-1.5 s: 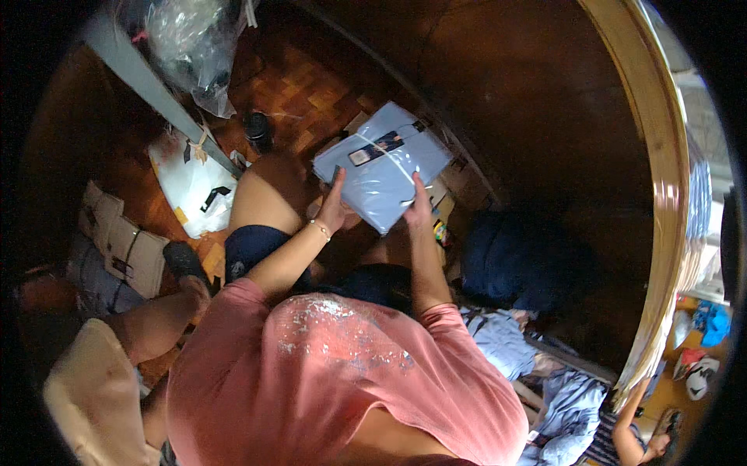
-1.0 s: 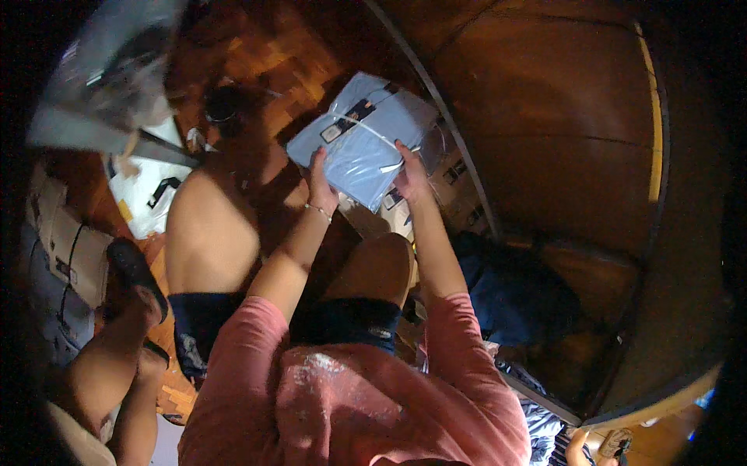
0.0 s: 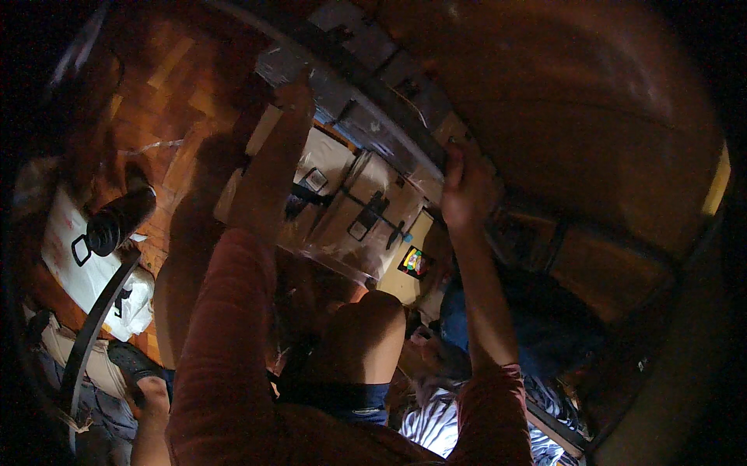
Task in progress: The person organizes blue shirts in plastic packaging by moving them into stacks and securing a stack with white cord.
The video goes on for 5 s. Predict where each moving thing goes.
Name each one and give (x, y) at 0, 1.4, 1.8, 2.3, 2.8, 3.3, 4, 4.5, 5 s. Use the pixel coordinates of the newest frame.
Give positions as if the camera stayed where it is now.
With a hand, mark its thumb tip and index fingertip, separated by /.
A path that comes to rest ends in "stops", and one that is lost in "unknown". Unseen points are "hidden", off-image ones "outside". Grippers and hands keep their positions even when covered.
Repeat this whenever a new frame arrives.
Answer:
tied bundle of packaged blue shirts: (303, 72) (325, 77) stops
tied bundle of packaged blue shirts: (378, 128) (399, 137) (357, 198) (298, 228) (264, 310) (340, 439) (365, 401) (354, 442) (338, 436)
left hand: (314, 66)/(281, 59) (406, 117)/(373, 117) (367, 178)/(332, 164) (285, 219)/(266, 202) (240, 309)/(223, 276) (269, 402)/(259, 354) (305, 363)/(313, 330) (318, 386)/(322, 337) (327, 390)/(323, 334)
right hand: (453, 152)/(453, 146) (457, 155)/(460, 151) (453, 148)/(464, 163) (382, 190)/(378, 192) (347, 266)/(340, 262) (430, 355)/(422, 328) (432, 354)/(433, 337) (339, 435)/(334, 423) (372, 451)/(371, 433)

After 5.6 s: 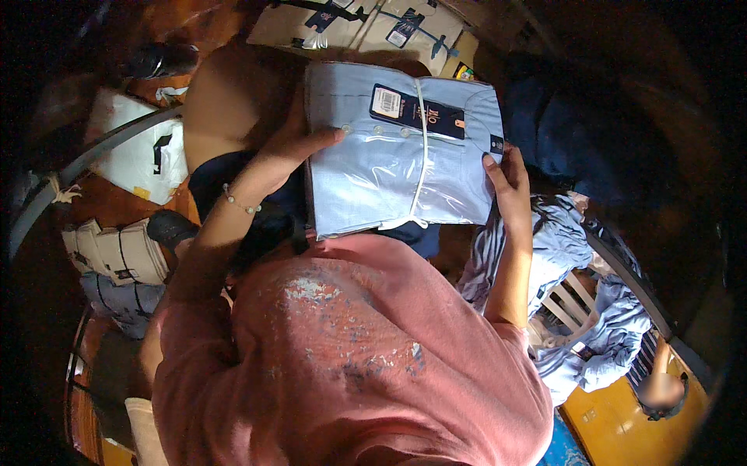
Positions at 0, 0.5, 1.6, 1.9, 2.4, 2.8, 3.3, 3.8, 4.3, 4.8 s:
tied bundle of packaged blue shirts: (404, 147) (405, 147) (432, 133) (487, 175) (517, 236) (493, 252) (506, 242) (485, 252) (480, 253) (475, 252)
left hand: (347, 132)/(330, 85) (345, 133)/(325, 84) (341, 78)/(362, 80) (368, 140)/(390, 153) (480, 244)/(514, 222) (424, 314)/(454, 307) (443, 310)/(481, 289) (433, 312)/(475, 294) (431, 323)/(462, 309) (429, 326)/(458, 312)
right hand: (489, 156)/(494, 148) (507, 144)/(490, 136) (522, 177)/(549, 125) (585, 214)/(581, 132) (532, 239)/(550, 156) (527, 271)/(530, 202) (533, 262)/(537, 208) (529, 253)/(526, 214) (527, 238)/(523, 204) (527, 242)/(523, 206)

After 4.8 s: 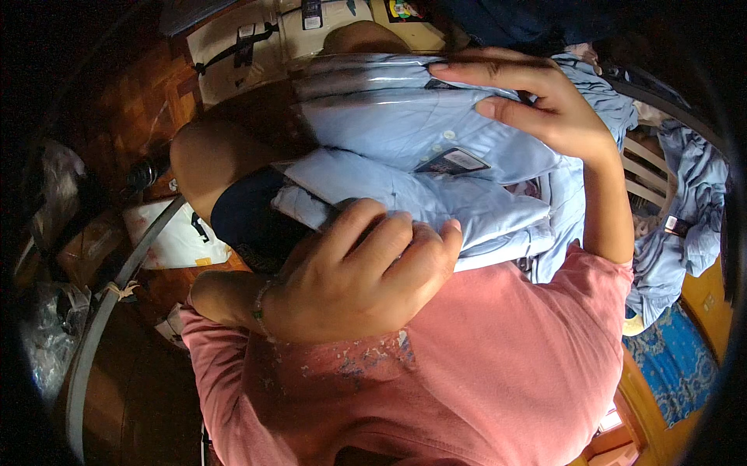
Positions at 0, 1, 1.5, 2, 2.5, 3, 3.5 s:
tied bundle of packaged blue shirts: (418, 157) (418, 101) (405, 89) (383, 91) (389, 101) (344, 102) (373, 119)
left hand: (418, 260)/(442, 232) (361, 139)/(334, 97) (276, 131)/(289, 98) (374, 134)/(299, 26) (372, 127)/(346, 29) (283, 111)/(277, 36) (310, 117)/(309, 29)
right hand: (487, 113)/(443, 78) (495, 137)/(463, 22) (497, 77)/(481, 64) (453, 129)/(450, 118) (447, 131)/(406, 80) (451, 113)/(413, 61) (505, 137)/(460, 78)

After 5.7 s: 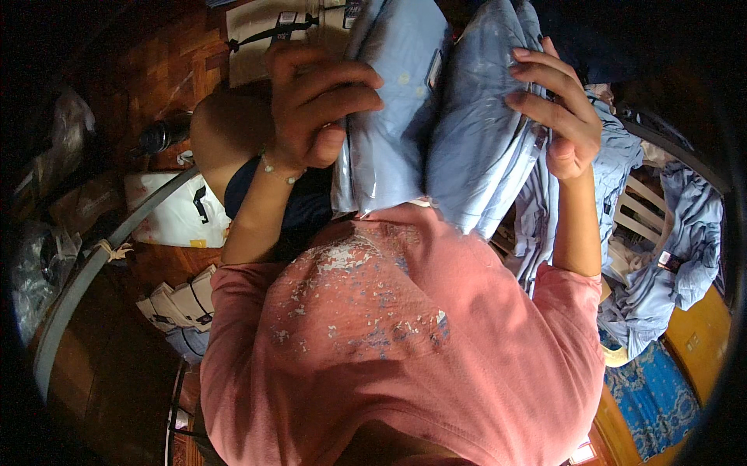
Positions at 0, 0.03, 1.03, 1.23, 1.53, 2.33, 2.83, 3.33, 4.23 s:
tied bundle of packaged blue shirts: (434, 114) (432, 113) (329, 122) (321, 127) (294, 51) outside outside outside outside
left hand: (345, 138)/(371, 102) (344, 138)/(371, 102) (225, 111)/(271, 83) (233, 123)/(273, 95) (214, 71)/(248, 50) outside/(307, 0) outside outside (311, 16)/(275, 5)
right hand: (561, 154)/(516, 96) (561, 154)/(515, 96) (438, 102)/(439, 86) (426, 95)/(423, 79) (393, 5)/outside outside outside outside outside

